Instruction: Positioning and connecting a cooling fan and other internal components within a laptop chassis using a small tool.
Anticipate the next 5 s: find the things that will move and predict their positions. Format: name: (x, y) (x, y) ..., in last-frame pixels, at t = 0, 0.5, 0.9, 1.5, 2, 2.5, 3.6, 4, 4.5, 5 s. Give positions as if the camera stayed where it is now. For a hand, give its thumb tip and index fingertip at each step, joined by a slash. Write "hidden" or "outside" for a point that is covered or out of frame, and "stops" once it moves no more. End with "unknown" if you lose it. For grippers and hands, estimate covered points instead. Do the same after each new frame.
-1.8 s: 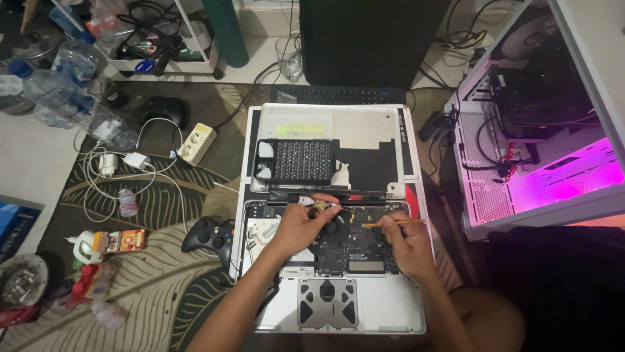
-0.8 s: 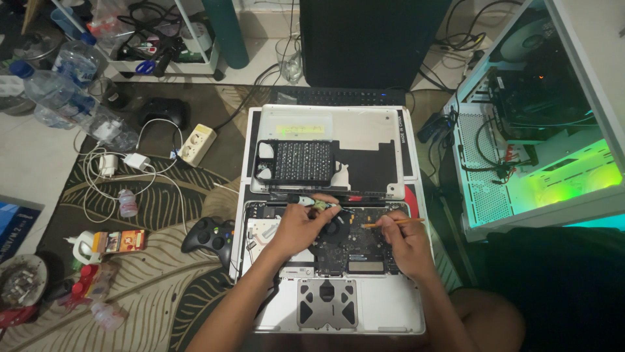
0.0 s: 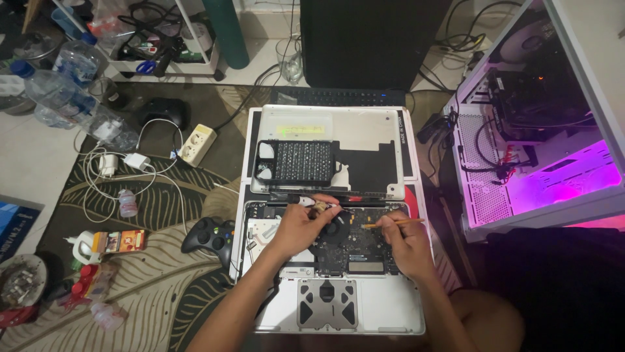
right hand: (386, 218)/(377, 227) (387, 218)/(377, 229) (386, 218)/(377, 230) (384, 220)/(375, 233) (384, 221)/(377, 232) (378, 224)/(373, 232) (374, 228)/(370, 241) (375, 224)/(373, 233) stops

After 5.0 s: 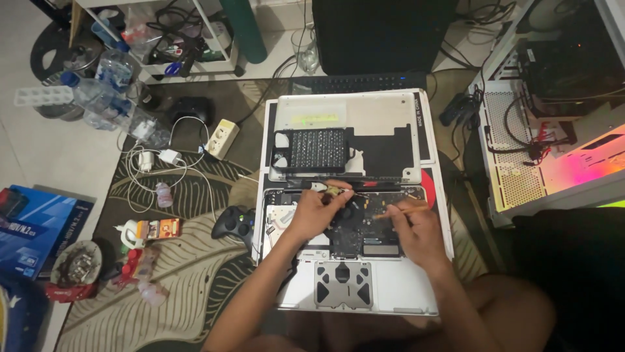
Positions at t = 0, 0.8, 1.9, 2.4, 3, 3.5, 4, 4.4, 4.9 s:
right hand: (392, 207)/(386, 217) (392, 212)/(387, 219) (394, 213)/(392, 226) (391, 213)/(391, 231) (393, 210)/(391, 222) (395, 211)/(389, 220) (395, 209)/(387, 220) (394, 211)/(388, 223) (393, 213)/(388, 229)

